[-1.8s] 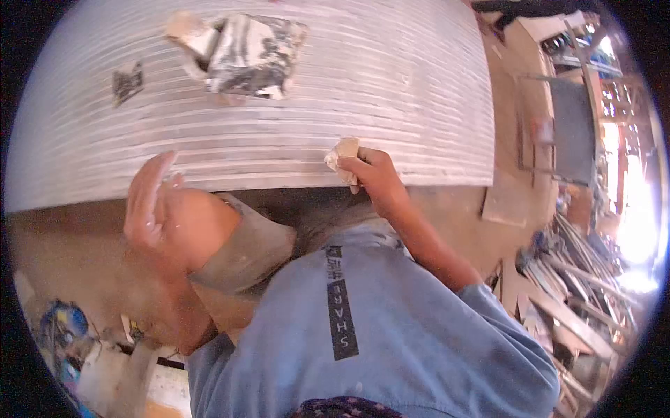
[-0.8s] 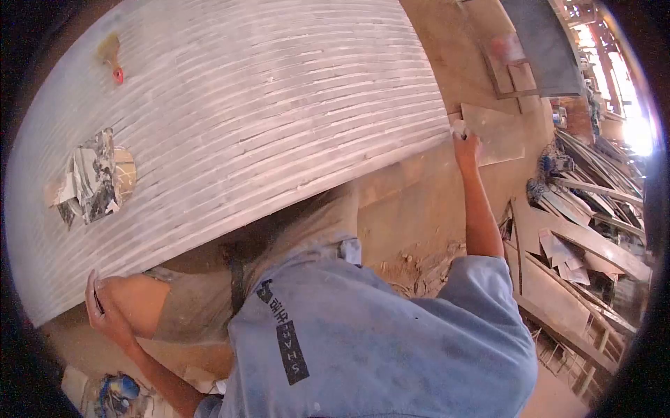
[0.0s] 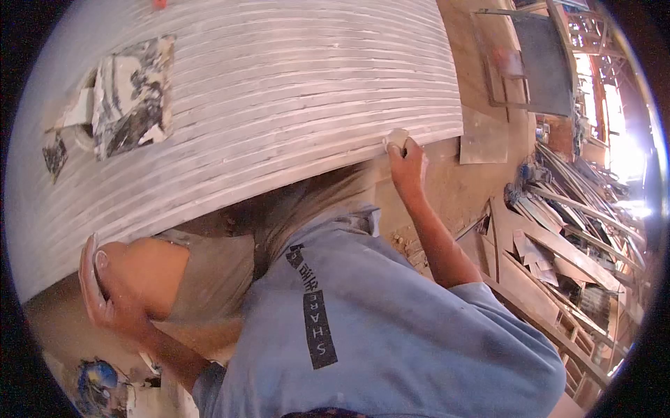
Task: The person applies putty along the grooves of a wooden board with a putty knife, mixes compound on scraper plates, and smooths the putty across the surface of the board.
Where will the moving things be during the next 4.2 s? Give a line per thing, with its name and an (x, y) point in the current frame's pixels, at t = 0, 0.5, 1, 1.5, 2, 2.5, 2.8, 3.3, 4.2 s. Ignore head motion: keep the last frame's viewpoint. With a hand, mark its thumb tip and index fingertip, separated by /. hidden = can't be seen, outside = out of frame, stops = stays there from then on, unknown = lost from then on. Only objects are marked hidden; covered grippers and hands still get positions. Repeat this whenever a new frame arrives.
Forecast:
small putty-covered scraper: (397, 139) (277, 177) (416, 112) (469, 113) (417, 114) (239, 150) (463, 104) (467, 106) (308, 120)
left hand: (97, 259)/(90, 241) (99, 263)/(91, 245) (104, 256)/(94, 238) (107, 247)/(99, 233) (106, 244)/(98, 228) (105, 248)/(96, 235) (108, 239)/(100, 225) (108, 234)/(101, 224) (102, 248)/(95, 231)
right hand: (391, 146)/(399, 152) (273, 183)/(287, 180) (412, 125)/(404, 114) (465, 117)/(470, 120) (416, 122)/(423, 113) (244, 167)/(254, 155) (452, 106)/(456, 107) (462, 109)/(470, 112) (305, 129)/(315, 126)

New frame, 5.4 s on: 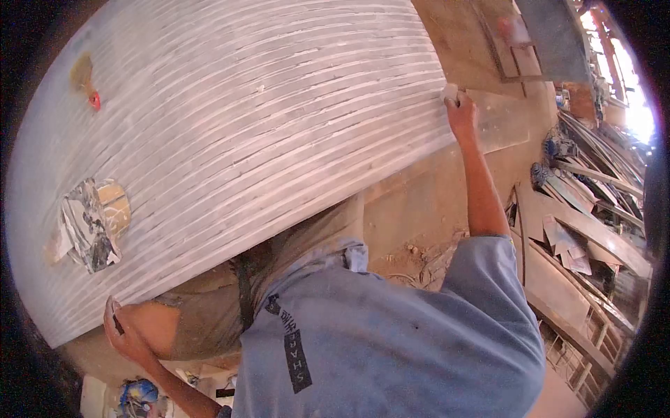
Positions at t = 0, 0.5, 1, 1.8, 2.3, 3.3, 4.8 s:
small putty-covered scraper: (451, 93) (372, 115) (167, 223) (459, 84) (430, 87) (146, 221) (330, 100)
left hand: (114, 308)/(108, 299) (113, 316)/(106, 306) (113, 325)/(105, 313) (114, 308)/(108, 300) (114, 309)/(109, 299) (113, 324)/(106, 312) (113, 316)/(105, 307)
right hand: (448, 98)/(456, 97) (365, 126)/(374, 122) (164, 228)/(176, 221) (453, 87)/(462, 89) (428, 92)/(436, 91) (150, 232)/(165, 224) (321, 110)/(336, 103)

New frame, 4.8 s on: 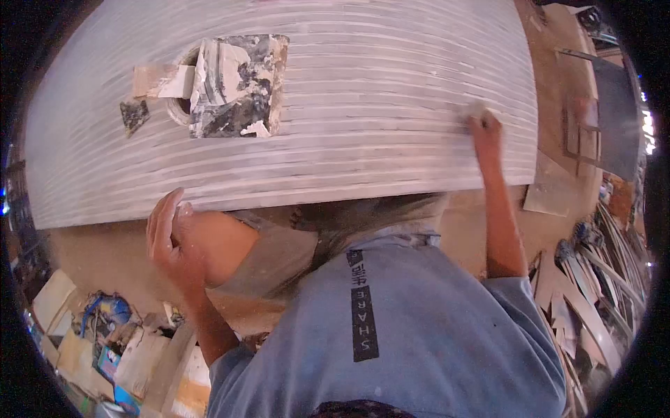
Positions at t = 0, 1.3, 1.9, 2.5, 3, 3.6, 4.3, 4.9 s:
small putty-covered scraper: (476, 111) (543, 131) (480, 113) (306, 99) (548, 129) (535, 120) (381, 89) (529, 112)
left hand: (182, 208)/(176, 192) (189, 196)/(182, 183) (184, 206)/(180, 189) (177, 216)/(171, 200) (180, 201)/(175, 188) (189, 198)/(182, 186) (175, 212)/(169, 193) (181, 207)/(176, 190)
right hand: (470, 115)/(477, 115) (539, 134)/(543, 134) (477, 117)/(483, 124) (297, 114)/(308, 114) (544, 132)/(548, 135) (532, 122)/(536, 125) (376, 92)/(387, 97) (523, 112)/(521, 114)

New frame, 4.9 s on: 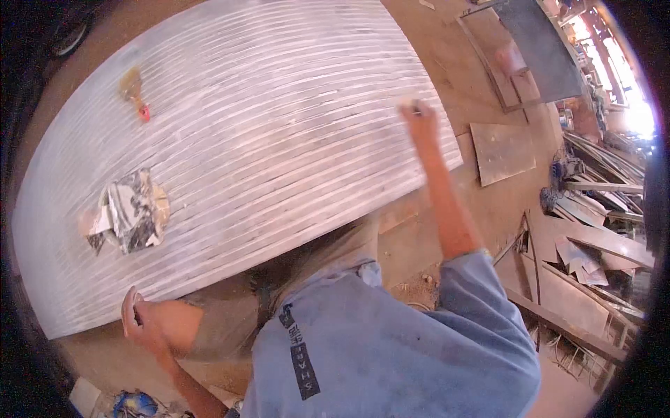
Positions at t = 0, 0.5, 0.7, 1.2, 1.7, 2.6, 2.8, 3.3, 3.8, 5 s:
small putty-covered scraper: (409, 100) (443, 92) (430, 92) (332, 116) (178, 178) (438, 84) (427, 85) (346, 100) (192, 160) (400, 81)
right hand: (400, 105)/(404, 107) (441, 95)/(447, 95) (429, 96)/(435, 95) (331, 122)/(340, 124) (180, 187)/(190, 182) (436, 89)/(442, 88) (427, 89)/(435, 90) (345, 106)/(356, 111) (191, 174)/(202, 167) (400, 85)/(407, 79)

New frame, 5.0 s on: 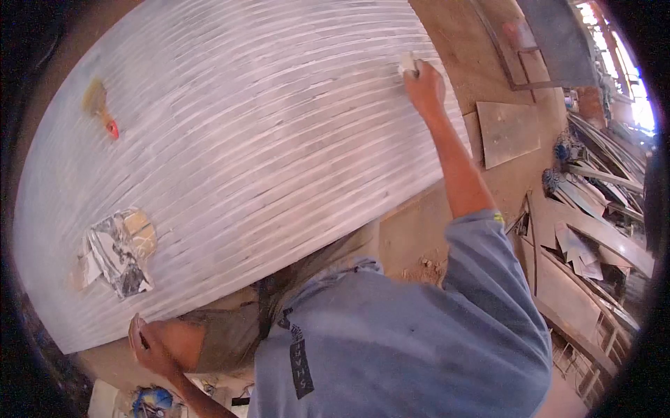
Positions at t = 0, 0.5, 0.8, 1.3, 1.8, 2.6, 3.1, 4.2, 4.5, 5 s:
small putty-covered scraper: (407, 65) (239, 124) (158, 165) (452, 56) (428, 53) (188, 141) (404, 81) (311, 106) (188, 173) (266, 129)
left hand: (139, 325)/(136, 318) (139, 335)/(131, 325) (140, 336)/(134, 326) (140, 326)/(135, 319) (141, 327)/(137, 320) (138, 337)/(131, 327) (140, 330)/(134, 321) (139, 336)/(133, 326) stops
right hand: (407, 70)/(415, 62) (238, 132)/(250, 128) (167, 179)/(176, 166) (449, 62)/(454, 61) (429, 57)/(434, 53) (192, 147)/(197, 139) (396, 85)/(391, 86) (312, 114)/(323, 115) (189, 186)/(199, 174) (263, 138)/(275, 133)

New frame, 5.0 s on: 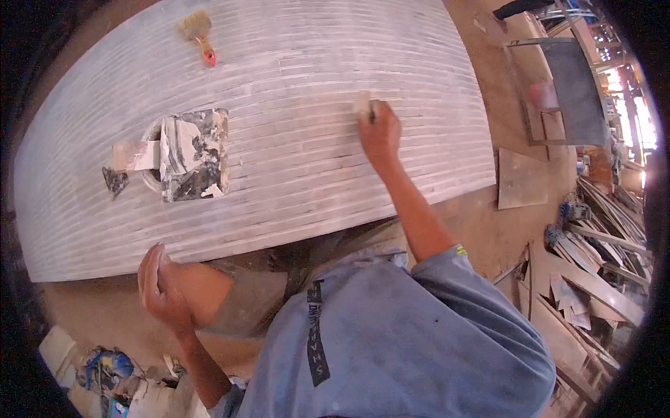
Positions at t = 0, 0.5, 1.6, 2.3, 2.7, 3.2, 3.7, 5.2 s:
small putty-covered scraper: (364, 106) (448, 80) (445, 65) (280, 61) (438, 58) (479, 67) (431, 56) (480, 79)
left hand: (162, 263)/(158, 248) (163, 258)/(160, 246) (161, 258)/(157, 248) (158, 260)/(152, 247) (161, 256)/(157, 246) stops
right hand: (361, 111)/(369, 111) (440, 84)/(442, 86) (445, 68)/(450, 70) (277, 70)/(284, 64) (435, 61)/(430, 66) (479, 70)/(482, 74) (431, 58)/(437, 60) (478, 84)/(484, 85)

